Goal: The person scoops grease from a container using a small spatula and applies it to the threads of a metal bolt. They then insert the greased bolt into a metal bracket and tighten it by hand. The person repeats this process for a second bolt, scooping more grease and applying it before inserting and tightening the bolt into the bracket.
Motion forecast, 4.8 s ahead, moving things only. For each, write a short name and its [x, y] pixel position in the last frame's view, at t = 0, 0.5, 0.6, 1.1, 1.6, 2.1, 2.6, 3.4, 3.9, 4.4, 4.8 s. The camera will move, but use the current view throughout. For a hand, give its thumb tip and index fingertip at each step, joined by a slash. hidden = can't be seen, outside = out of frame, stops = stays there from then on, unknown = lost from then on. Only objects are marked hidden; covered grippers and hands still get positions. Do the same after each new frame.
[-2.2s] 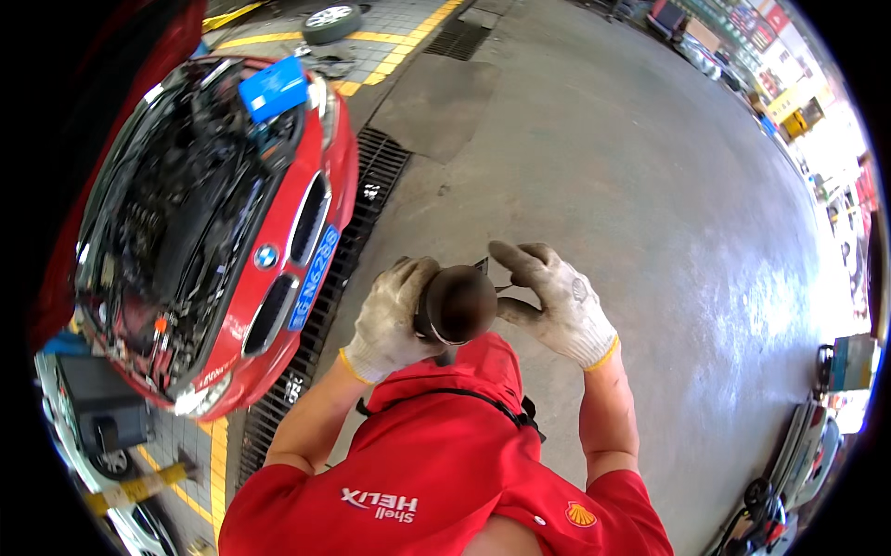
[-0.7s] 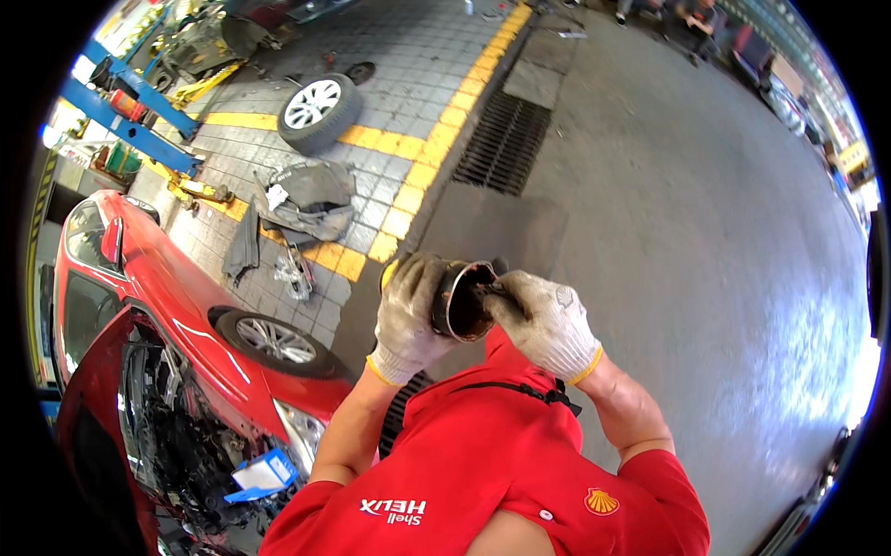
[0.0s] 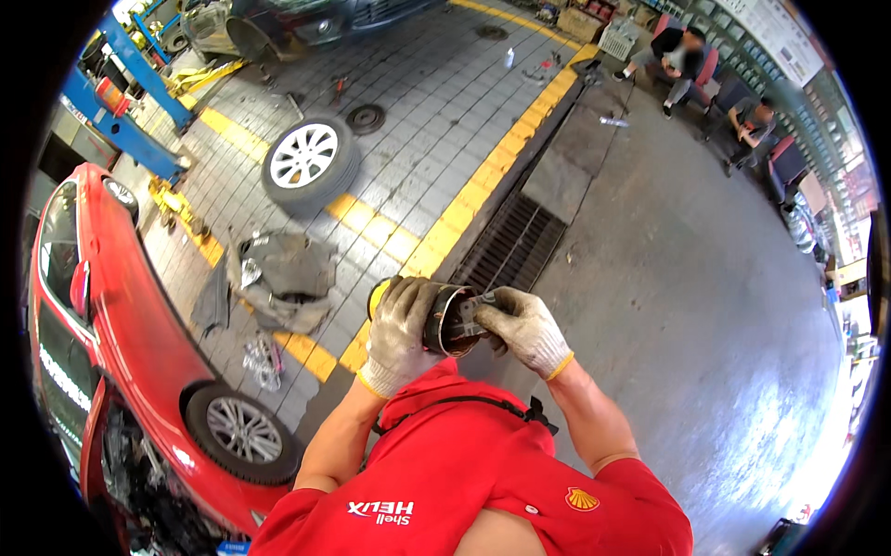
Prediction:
round can of copper grease: [439, 317] [489, 90] [502, 71] [532, 20] outside outside outside outside outside [589, 5] [554, 24]
flat dark strip spatula: [476, 311] [535, 105] [547, 88] [569, 24] outside outside outside outside outside [550, 2] [533, 21]
left hand: [462, 332]/[441, 284] [503, 115]/[488, 72] [513, 97]/[501, 54] [539, 34]/[519, 13] outside outside outside outside outside [583, 1]/[594, 12] [550, 20]/[556, 32]
right hand: [482, 309]/[480, 312] [556, 99]/[554, 108] [574, 83]/[570, 92] [594, 23]/[591, 29] outside outside outside outside outside outside [528, 13]/[531, 16]

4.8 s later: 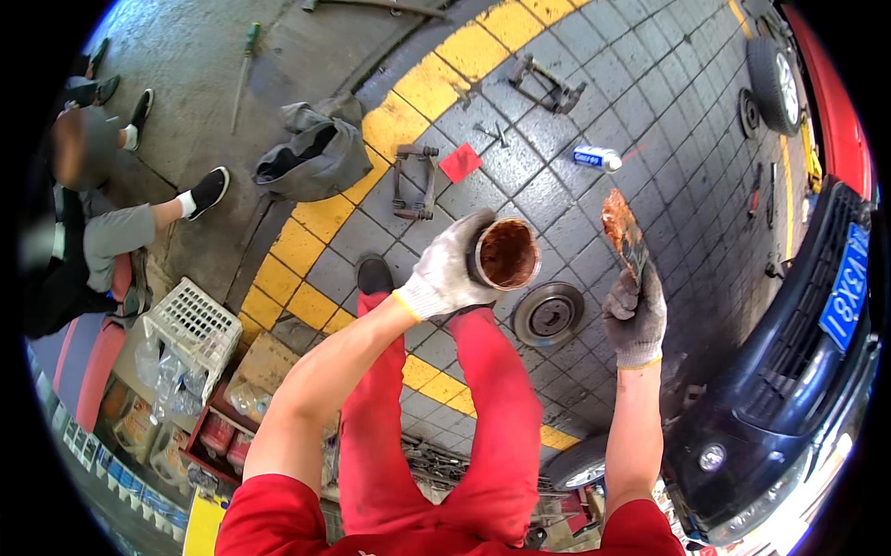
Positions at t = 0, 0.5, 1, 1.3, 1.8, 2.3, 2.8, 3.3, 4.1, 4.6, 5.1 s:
round can of copper grease: [504, 254] [508, 229] stops
flat dark strip spatula: [625, 234] [574, 214] [581, 191] [570, 209] [549, 204] [518, 204] [516, 206] [515, 206] [528, 208] [541, 222] [516, 234]
long metal guide pin bolt: [486, 132] [486, 132] [486, 132] [486, 128] [488, 154] [483, 194] [486, 203] [485, 198] [482, 212] [479, 214] [468, 209]
left hand: [507, 289]/[490, 214] [505, 247]/[514, 206] [473, 139]/[479, 125] [475, 128]/[481, 114] [474, 161]/[473, 148] [458, 204]/[464, 179] [459, 210]/[465, 188] [460, 204]/[465, 183] [458, 209]/[466, 192] [452, 212]/[462, 194] [456, 217]/[465, 197]
right hand: [651, 265]/[635, 257] [597, 230]/[584, 227] [611, 215]/[603, 212] [595, 233]/[586, 225] [576, 228]/[572, 223] [550, 220]/[543, 216] [547, 221]/[543, 217] [549, 219]/[542, 213] [560, 222]/[557, 215] [569, 240]/[574, 232] [549, 270]/[548, 251]

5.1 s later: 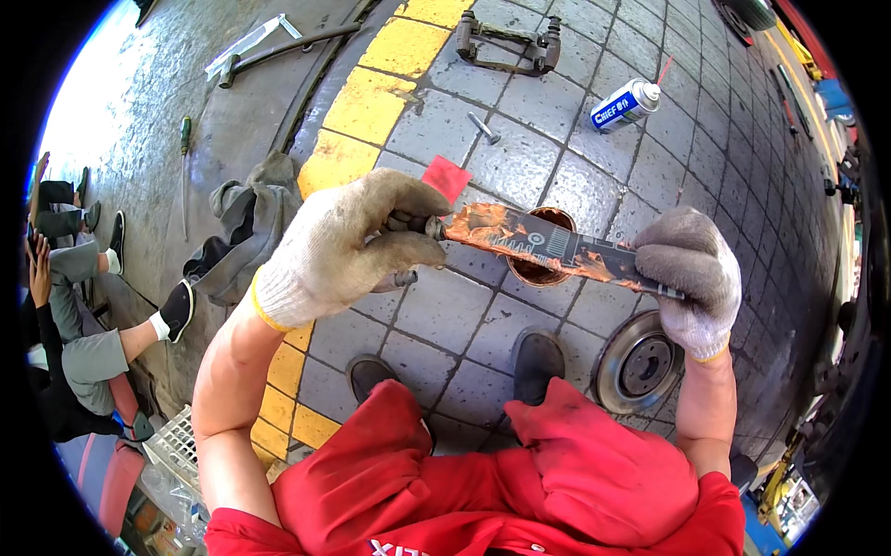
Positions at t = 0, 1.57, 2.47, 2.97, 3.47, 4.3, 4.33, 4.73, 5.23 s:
flat dark strip spatula: [560, 249] [572, 212] [585, 211] [581, 190] [555, 198] [603, 187] [600, 190] [617, 201] [628, 209]
long metal guide pin bolt: [436, 228] [439, 195] [467, 178] [476, 164] [475, 174] [472, 180] [472, 182] [473, 191] [485, 200]
left hand: [422, 256]/[427, 210] [433, 221]/[419, 190] [460, 219]/[437, 182] [430, 216]/[409, 164] [427, 216]/[409, 163] [407, 233]/[427, 206] [410, 237]/[430, 209] [417, 269]/[455, 227] [429, 276]/[466, 246]
right hand: [652, 301]/[640, 259] [648, 220]/[658, 206] [638, 236]/[649, 243] [652, 197]/[638, 198] [635, 194]/[616, 198] [683, 183]/[662, 181] [682, 186]/[661, 184] [672, 204]/[664, 194] [685, 221]/[679, 207]

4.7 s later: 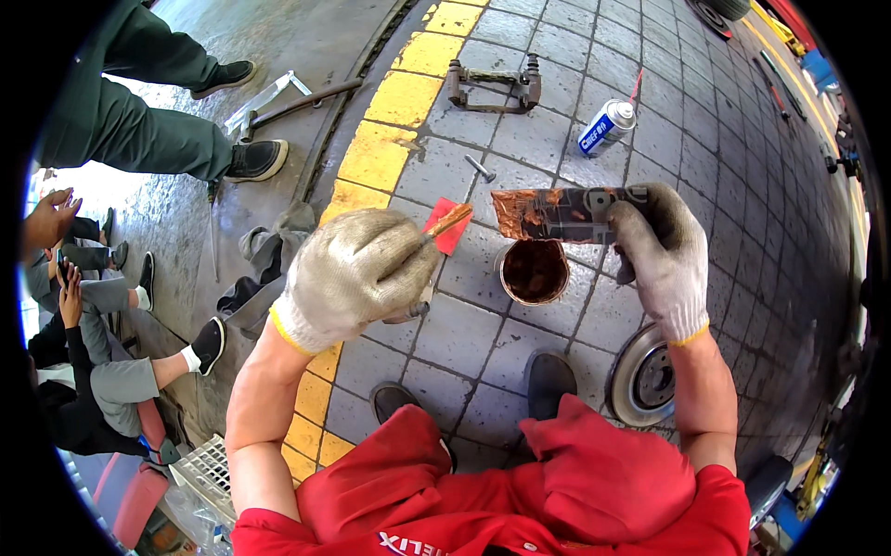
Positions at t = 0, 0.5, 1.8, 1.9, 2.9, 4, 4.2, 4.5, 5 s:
flat dark strip spatula: [569, 215] [575, 220] [537, 285] [532, 268] [562, 226] [565, 193] [533, 219] [556, 203] [540, 221]
long metal guide pin bolt: [444, 224] [458, 230] [475, 233] [470, 241] [492, 247] [447, 190] [470, 206] [456, 202] [466, 220]
left hand: [407, 288]/[431, 252] [420, 295]/[444, 268] [438, 296]/[462, 282] [439, 299]/[461, 286] [453, 313]/[475, 295] [412, 230]/[399, 200] [421, 242]/[426, 221] [403, 243]/[417, 227] [415, 268]/[442, 248]
right hand: [618, 208]/[614, 201] [627, 221]/[624, 210] [566, 336]/[575, 313] [562, 321]/[572, 300] [586, 270]/[592, 245] [633, 210]/[614, 206] [610, 216]/[590, 214] [624, 213]/[608, 213] [613, 217]/[595, 216]

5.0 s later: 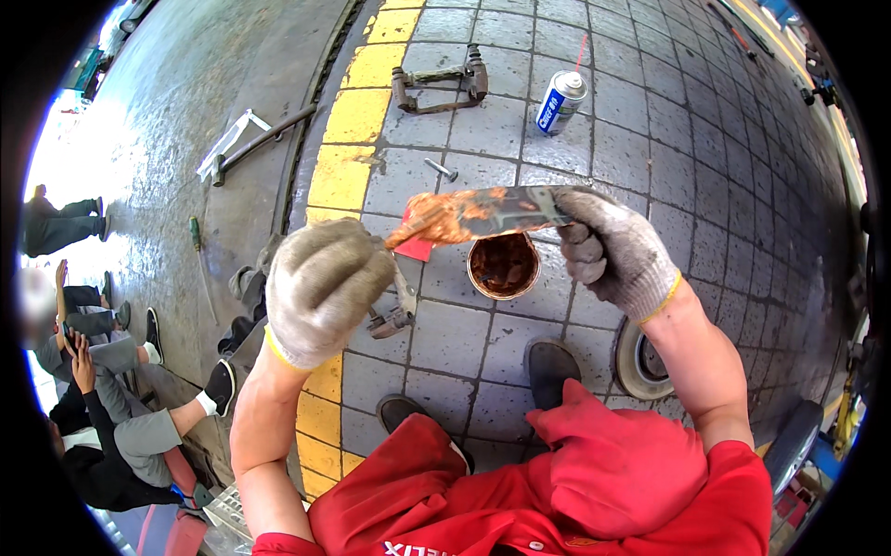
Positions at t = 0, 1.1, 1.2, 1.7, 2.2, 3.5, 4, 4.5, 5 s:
flat dark strip spatula: [494, 213] [551, 177] [529, 198] [528, 230] [529, 226] [554, 193] [532, 222] [584, 165] [571, 183]
long metal guide pin bolt: [409, 229] [398, 206] [388, 217] [396, 201] [392, 200] [390, 176] [421, 190] [435, 202] [426, 234]
left hand: [372, 285]/[386, 263] [374, 248]/[355, 210] [375, 247]/[355, 209] [380, 243]/[358, 212] [375, 236]/[355, 211] [335, 201]/[359, 209] [393, 237]/[371, 204] [404, 261]/[413, 222] [411, 275]/[408, 255]
right hand: [571, 193]/[553, 196] [625, 176]/[619, 169] [617, 194]/[614, 180] [582, 253]/[587, 234] [598, 238]/[605, 213] [615, 219]/[625, 194] [618, 223]/[623, 201] [664, 169]/[659, 152] [643, 156]/[636, 138]

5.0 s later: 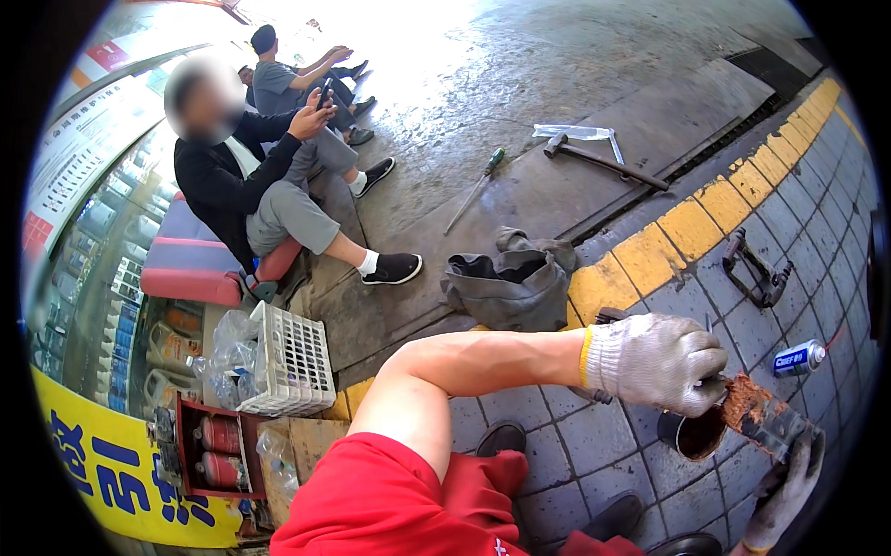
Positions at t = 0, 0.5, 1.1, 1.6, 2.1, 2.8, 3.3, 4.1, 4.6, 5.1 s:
flat dark strip spatula: [766, 420] [774, 423] [766, 454] [731, 455] [714, 437] hidden hidden hidden hidden [712, 442]
long metal guide pin bolt: [723, 379] [719, 361] [732, 352] [708, 317] [718, 335] [662, 271] [712, 344] [705, 333] [656, 333] [644, 405]
left hand: [686, 390]/[705, 380] [678, 367]/[704, 356] [682, 351]/[704, 326] [665, 326]/[682, 287] [688, 354]/[698, 315] [634, 282]/[644, 287] [676, 365]/[694, 357] [694, 373]/[705, 367] [659, 364]/[674, 368] [578, 408]/[595, 373]
right hand: [809, 440]/[812, 425] [810, 443]/[818, 433] [801, 463]/[809, 450] [752, 462]/[758, 460] [717, 450]/[724, 443] [697, 444]/[715, 428] [681, 411]/[700, 398] [694, 391]/[714, 378] [655, 389]/[679, 358] [651, 427]/[663, 421]

